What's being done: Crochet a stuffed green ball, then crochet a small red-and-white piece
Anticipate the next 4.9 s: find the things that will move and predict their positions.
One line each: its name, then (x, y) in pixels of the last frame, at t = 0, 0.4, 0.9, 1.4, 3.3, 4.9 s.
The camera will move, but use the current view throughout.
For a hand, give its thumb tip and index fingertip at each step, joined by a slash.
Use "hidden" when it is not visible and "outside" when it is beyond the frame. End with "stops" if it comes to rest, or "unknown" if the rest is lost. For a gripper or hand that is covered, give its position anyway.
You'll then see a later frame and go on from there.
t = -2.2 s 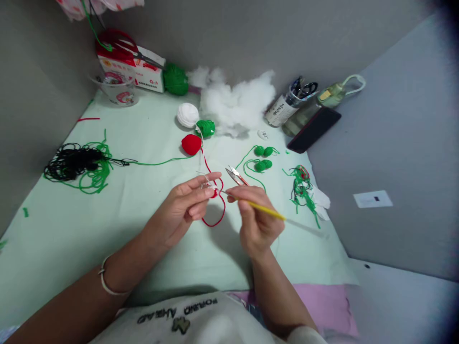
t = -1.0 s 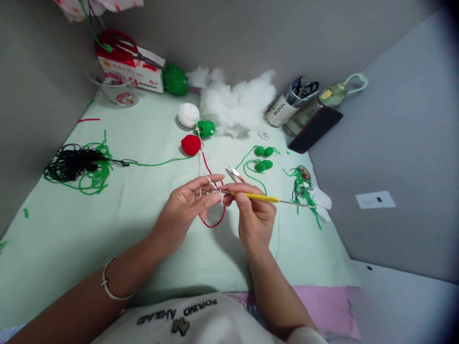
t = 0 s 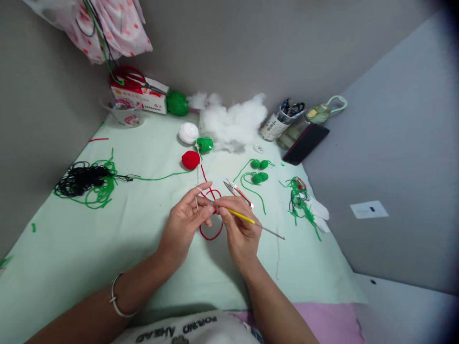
yellow crochet hook: (244, 218) (246, 215) (232, 218) (230, 221) (253, 208) (218, 217)
small red-and-white crochet piece: (214, 208) (214, 213) (204, 213) (204, 214) (232, 222) (212, 247)
long loose green yarn: (99, 185) (99, 185) (99, 185) (99, 185) (108, 184) (110, 205)
left hand: (217, 203)/(211, 183) (217, 205)/(212, 203) (209, 204)/(202, 204) (212, 203)/(204, 207) (164, 179)/(159, 183) (196, 225)/(187, 236)
right hand: (221, 209)/(214, 204) (222, 209)/(216, 205) (296, 146)/(310, 147) (310, 135)/(316, 135) (236, 209)/(229, 213) (207, 232)/(198, 219)

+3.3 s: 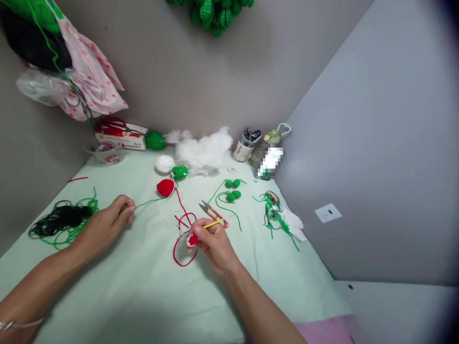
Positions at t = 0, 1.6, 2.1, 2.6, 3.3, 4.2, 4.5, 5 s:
yellow crochet hook: (212, 225) (184, 238) (197, 229) (186, 235) (186, 237) (201, 225) stops
small red-and-white crochet piece: (192, 241) (177, 269) (189, 253) (175, 266) (174, 266) (192, 244) (193, 246) (195, 241)
long loose green yarn: (80, 220) (78, 239) (103, 230) (91, 237) (152, 246) (149, 229) (61, 242) (58, 243)
left hand: (136, 208)/(132, 213) (162, 249)/(155, 262) (132, 241)/(136, 244) (144, 245)/(147, 247) (166, 233)/(170, 240) unknown
right hand: (193, 227)/(192, 233) (169, 254)/(166, 243) (182, 238)/(179, 242) (167, 254)/(163, 242) (166, 254)/(168, 252) (185, 233)/(185, 235) (185, 234)/(184, 236) (187, 229)/(186, 232)

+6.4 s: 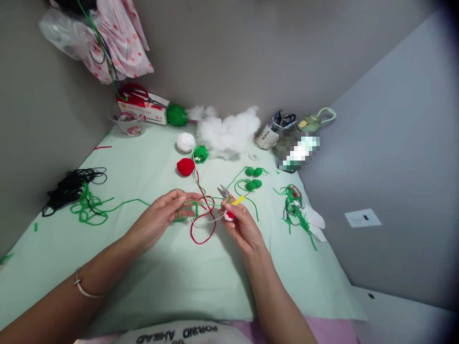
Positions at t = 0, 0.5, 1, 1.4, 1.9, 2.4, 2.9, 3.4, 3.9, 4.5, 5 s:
yellow crochet hook: (236, 203) (237, 202) (239, 202) (240, 202) (239, 202) (243, 201) (242, 201) (237, 203) (260, 198) (262, 200) (183, 218)
small red-and-white crochet piece: (229, 216) (230, 216) (233, 215) (233, 215) (233, 215) (236, 213) (236, 214) (230, 219) (257, 207) (252, 208) (173, 250)
long loose green yarn: (91, 206) (92, 206) (93, 207) (94, 206) (93, 206) (95, 206) (94, 208) (98, 207) (96, 205) (108, 202) (157, 200)
left hand: (190, 195)/(190, 205) (208, 216)/(193, 211) (211, 226)/(209, 211) (211, 221)/(209, 221) (206, 212)/(206, 215) (200, 219)/(194, 224) (197, 216)/(192, 223) (196, 201)/(187, 211) (156, 183)/(143, 192) (122, 161)/(129, 175) (140, 153)/(141, 156)
right hand: (224, 204)/(222, 202) (225, 204)/(224, 202) (227, 204)/(226, 202) (228, 203)/(227, 202) (227, 203)/(227, 201) (231, 203)/(230, 202) (231, 203)/(230, 201) (223, 207)/(223, 206) (251, 197)/(255, 196) (247, 199)/(249, 197) (161, 237)/(164, 236)

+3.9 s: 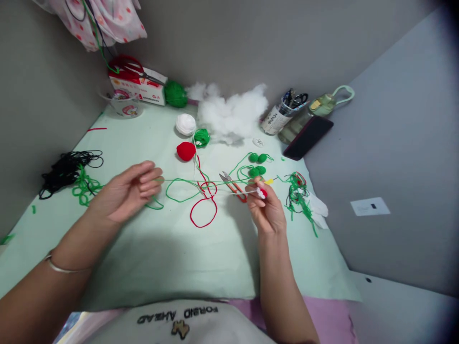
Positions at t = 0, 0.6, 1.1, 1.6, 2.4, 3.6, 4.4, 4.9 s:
yellow crochet hook: (266, 183) (267, 186) (183, 202) (215, 216) (281, 193) (204, 196) (263, 185) (254, 184)
small red-and-white crochet piece: (262, 193) (257, 194) (173, 235) (209, 240) (277, 201) (197, 222) (263, 199) (245, 201)
long loose green yarn: (87, 186) (101, 184) (155, 183) (180, 229) (79, 204) (144, 216) (154, 199) (163, 198)
short black yarn scrap: hidden hidden hidden hidden hidden (116, 240) (95, 214) (168, 223)
left hand: (154, 166)/(140, 175) (113, 139)/(122, 155) (134, 131)/(134, 133) (142, 119)/(134, 102) (80, 193)/(84, 197) (139, 206)/(138, 218) (94, 206)/(97, 212) unknown
right hand: (256, 183)/(260, 181) (251, 185)/(253, 183) (161, 222)/(163, 220) (199, 226)/(197, 227) (273, 193)/(277, 191) (186, 210)/(190, 211) (254, 190)/(255, 187) (236, 191)/(232, 179)

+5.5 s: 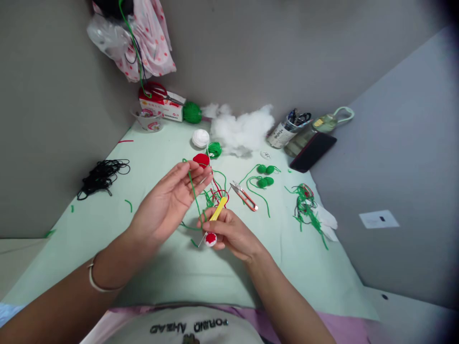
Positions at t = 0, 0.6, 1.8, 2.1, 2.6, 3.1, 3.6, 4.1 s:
yellow crochet hook: (217, 211) (232, 210) (229, 196) (239, 195) (251, 198) (248, 202) (251, 199) (252, 198)
small red-and-white crochet piece: (211, 239) (228, 235) (221, 217) (234, 212) (250, 220) (243, 225) (247, 218) (243, 220)
long loose green yarn: (201, 201) (209, 194) (207, 192) (207, 196) (201, 198) (201, 198) (203, 198) (196, 195)
left hand: (187, 164)/(191, 166) (190, 158)/(192, 162) (213, 174)/(218, 164) (208, 203)/(214, 194) (172, 183)/(178, 177) (211, 173)/(212, 174) (143, 196)/(141, 191) (235, 194)/(239, 178)
right hand: (200, 225)/(201, 221) (218, 222)/(208, 211) (213, 204)/(211, 206) (227, 199)/(222, 202) (241, 206)/(236, 211) (236, 210)/(231, 216) (241, 204)/(236, 207) (238, 205)/(232, 210)

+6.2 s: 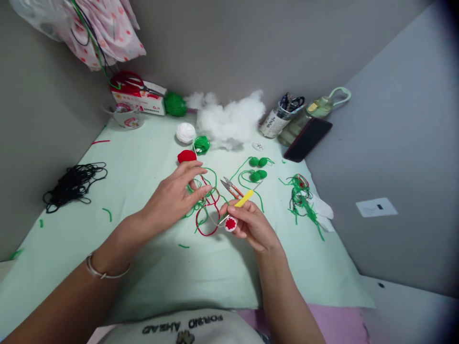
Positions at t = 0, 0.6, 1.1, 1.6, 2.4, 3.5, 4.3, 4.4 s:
yellow crochet hook: (242, 201) (242, 202) (245, 199) (260, 208) (249, 223) (254, 224) (263, 211) (263, 209)
small red-and-white crochet piece: (231, 224) (229, 229) (226, 221) (224, 209) (216, 200) (225, 209) (223, 208) (221, 208)
long loose green yarn: (195, 196) (181, 199) (180, 196) (182, 196) stops
left hand: (215, 189)/(214, 176) (221, 185)/(224, 210) (219, 189)/(228, 187) (236, 207)/(234, 187) (225, 201)/(225, 181) (229, 203)/(227, 183) (226, 199)/(230, 184) (224, 200)/(228, 183)
right hand: (226, 206)/(220, 215) (224, 210)/(218, 219) (228, 204)/(222, 206) (231, 203)/(232, 204) (230, 209)/(223, 200) (230, 208)/(230, 200) (242, 207)/(237, 201) (245, 207)/(240, 198)

